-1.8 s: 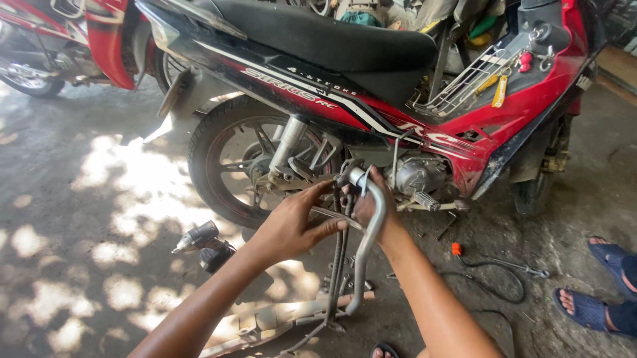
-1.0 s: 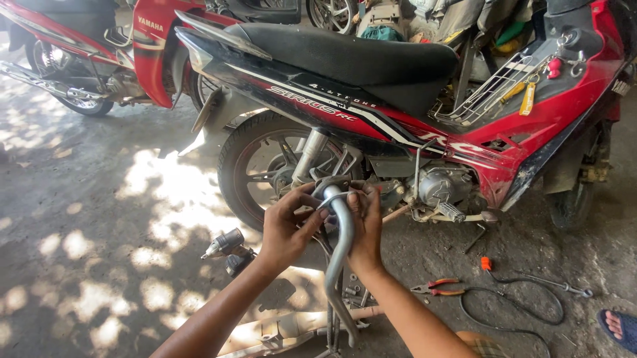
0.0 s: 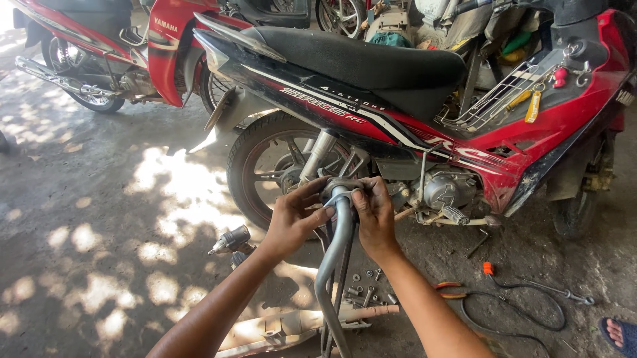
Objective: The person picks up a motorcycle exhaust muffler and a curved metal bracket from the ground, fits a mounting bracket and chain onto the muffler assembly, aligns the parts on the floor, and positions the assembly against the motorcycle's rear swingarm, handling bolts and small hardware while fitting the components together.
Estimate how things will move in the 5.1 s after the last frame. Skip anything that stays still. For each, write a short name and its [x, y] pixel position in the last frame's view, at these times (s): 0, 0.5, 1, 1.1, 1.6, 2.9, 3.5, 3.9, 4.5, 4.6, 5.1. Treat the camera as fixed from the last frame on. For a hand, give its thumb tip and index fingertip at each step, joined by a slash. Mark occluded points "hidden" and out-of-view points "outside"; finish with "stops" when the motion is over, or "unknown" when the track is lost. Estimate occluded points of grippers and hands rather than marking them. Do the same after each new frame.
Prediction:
curved silver exhaust pipe: [329, 263] [302, 245] [293, 245] [290, 250] [281, 246] [286, 237] [296, 218] [321, 218] [332, 211] stops
dark steel rod bracket: [340, 273] [331, 261] [332, 265] [332, 265] [326, 262] [320, 249] [326, 246] [345, 239] [356, 233] stops
left hand: [331, 212]/[327, 180] [315, 199]/[326, 176] [316, 194]/[329, 174] [317, 193]/[331, 174] [311, 189]/[327, 173] [319, 183]/[332, 167] [319, 180]/[329, 166] [310, 251]/[331, 234] [332, 293]/[337, 252] [331, 288]/[337, 243] [330, 283]/[338, 238]
right hand: [358, 191]/[353, 188] [338, 191]/[351, 190] [335, 187]/[352, 189] [336, 186]/[353, 190] [327, 185]/[351, 188] [332, 178]/[345, 176] [347, 165]/[360, 165] [372, 160]/[379, 161] [386, 162]/[393, 164] stops

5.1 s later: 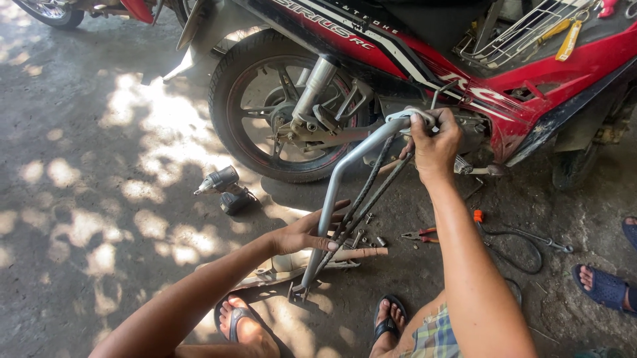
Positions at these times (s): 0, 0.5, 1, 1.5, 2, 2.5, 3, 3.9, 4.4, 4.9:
curved silver exhaust pipe: [341, 167] [357, 141] [357, 143] [378, 145] [422, 180] [418, 212] [402, 218] [375, 214] [399, 236] [397, 164]
dark steel rod bracket: [368, 194] [373, 188] [371, 189] [386, 190] [404, 216] [402, 227] [388, 230] [376, 221] [392, 209] [374, 153]
left hand: [336, 250]/[345, 200] [321, 219]/[334, 206] [320, 217]/[332, 209] [340, 234]/[338, 232] [362, 220]/[354, 220] [363, 225]/[359, 222] [349, 224]/[345, 223] [325, 220]/[324, 216] [345, 236]/[347, 229] [352, 173]/[356, 135]
right hand: [412, 115]/[420, 120] [431, 110]/[445, 117] [433, 111]/[444, 118] [453, 118]/[465, 122] [489, 197]/[489, 207] [472, 233]/[472, 233] [447, 238]/[441, 241] [427, 230]/[424, 228] [454, 216]/[461, 200] [420, 135]/[428, 109]

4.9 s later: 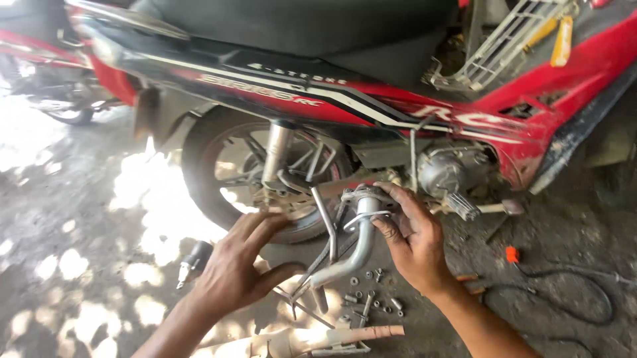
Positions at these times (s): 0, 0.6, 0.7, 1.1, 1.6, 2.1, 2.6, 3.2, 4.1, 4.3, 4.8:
curved silver exhaust pipe: [354, 261] [206, 245] [186, 249] [159, 235] [179, 247] [191, 259] [192, 258] [161, 259] [177, 243] [185, 251] [194, 262]
dark steel rod bracket: [324, 251] [225, 249] [215, 256] [202, 229] [186, 278] [182, 285] [178, 291] [185, 272] [194, 246] hidden hidden
small steel bolt: hidden hidden hidden hidden [355, 269] [210, 234] [194, 213] [294, 251] [271, 209] [211, 219] [197, 218]
left hand: [304, 278]/[300, 232] [225, 207]/[204, 190] [210, 213]/[192, 193] [182, 190]/[164, 187] [193, 203]/[171, 187] [205, 217]/[140, 188] [196, 217]/[140, 187] [168, 208]/[121, 202] [182, 197]/[135, 185] [190, 204]/[141, 186] [198, 220]/[147, 199]
right hand: [374, 221]/[379, 186] [210, 212]/[217, 167] [195, 220]/[205, 169] [348, 266]/[346, 259] [356, 268]/[356, 262] [211, 255]/[220, 233] [202, 250]/[200, 228] [298, 255]/[293, 246] [280, 225]/[285, 214] [225, 240]/[233, 226] [198, 234]/[212, 224]

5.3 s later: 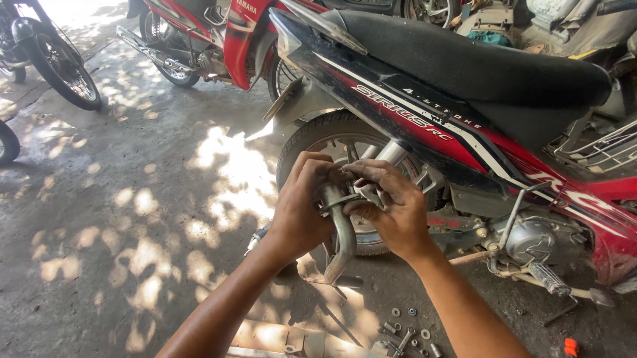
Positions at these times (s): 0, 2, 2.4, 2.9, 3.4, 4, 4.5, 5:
curved silver exhaust pipe: [345, 239] [278, 233] [271, 246] [268, 261] [268, 264] [267, 265] [235, 283] [230, 260]
dark steel rod bracket: hidden [326, 219] [312, 242] [316, 257] [314, 263] [316, 258] [291, 272] [277, 260]
small steel bolt: [351, 189] hidden hidden hidden hidden [328, 180] [277, 211] [267, 198]
small steel nut: hidden [438, 353] [407, 295] [331, 201] hidden hidden hidden hidden
left hand: [347, 207]/[334, 169] [262, 206]/[286, 169] [301, 220]/[319, 185] [298, 243]/[324, 211] [298, 254]/[325, 218] [296, 248]/[316, 206] [247, 273]/[265, 241] [248, 244]/[244, 230]
right hand: [349, 213]/[352, 169] outside/[427, 355] [401, 301]/[402, 293] [337, 212]/[328, 193] [339, 222]/[331, 207] [330, 213]/[324, 205] [287, 245]/[279, 235] [280, 224]/[279, 221]

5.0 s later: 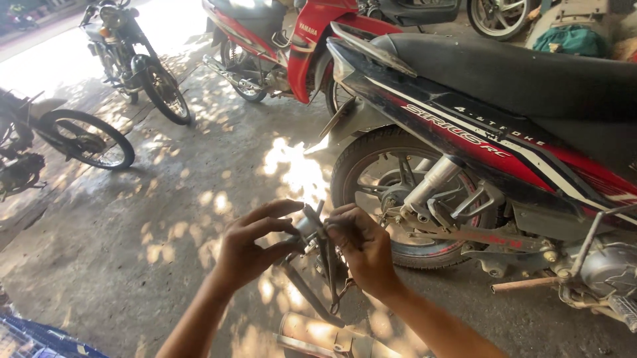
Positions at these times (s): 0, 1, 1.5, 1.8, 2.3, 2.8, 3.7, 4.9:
curved silver exhaust pipe: [286, 264] [317, 301] [316, 308] [316, 306] [317, 312] [318, 314] [317, 324] [340, 344]
dark steel rod bracket: [327, 266] [357, 292] [355, 292] [355, 291] [355, 293] [355, 293] [356, 299] [379, 320]
left hand: [302, 250]/[298, 237] [328, 235]/[325, 223] [336, 242]/[329, 228] [336, 248]/[330, 234] [337, 248]/[332, 233] [338, 249]/[333, 235] [341, 247]/[336, 234] [370, 266]/[359, 240]
right hand: [331, 232]/[330, 230] [369, 223]/[366, 223] [375, 231]/[372, 228] [374, 233]/[371, 221] [367, 232]/[369, 230] [369, 226]/[368, 228] [362, 226]/[363, 226] [392, 256]/[380, 213]

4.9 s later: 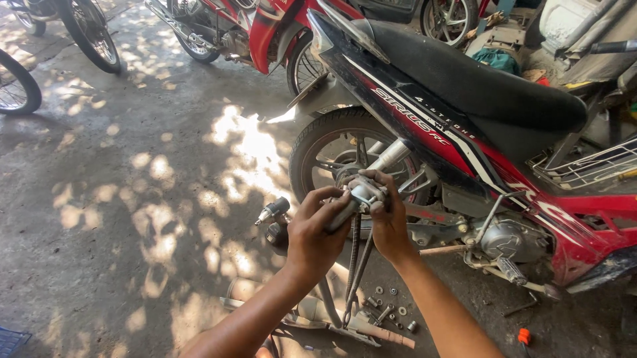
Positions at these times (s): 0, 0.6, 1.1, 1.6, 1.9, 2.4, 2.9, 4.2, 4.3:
curved silver exhaust pipe: [323, 278] [359, 241] [376, 239] [395, 203] [439, 201] [492, 299] [450, 309] [463, 356] [456, 355]
dark steel rod bracket: [358, 259] [377, 265] [395, 263] [419, 235] [437, 251] [482, 311] [422, 306] [447, 332] [443, 333]
left hand: [353, 215]/[348, 192] [382, 236]/[375, 196] [378, 255]/[374, 235] [379, 272]/[375, 268] [380, 270]/[379, 266] [386, 298]/[391, 288] [373, 288]/[377, 286] [400, 315]/[404, 310] [394, 312]/[401, 308]
right hand: [377, 204]/[364, 173] [419, 200]/[391, 181] [461, 195]/[415, 178] [502, 186]/[469, 169] [546, 222]/[504, 206] [575, 345]/[536, 307] [498, 338]/[471, 314] [509, 356]/[496, 352] [503, 356]/[490, 349]

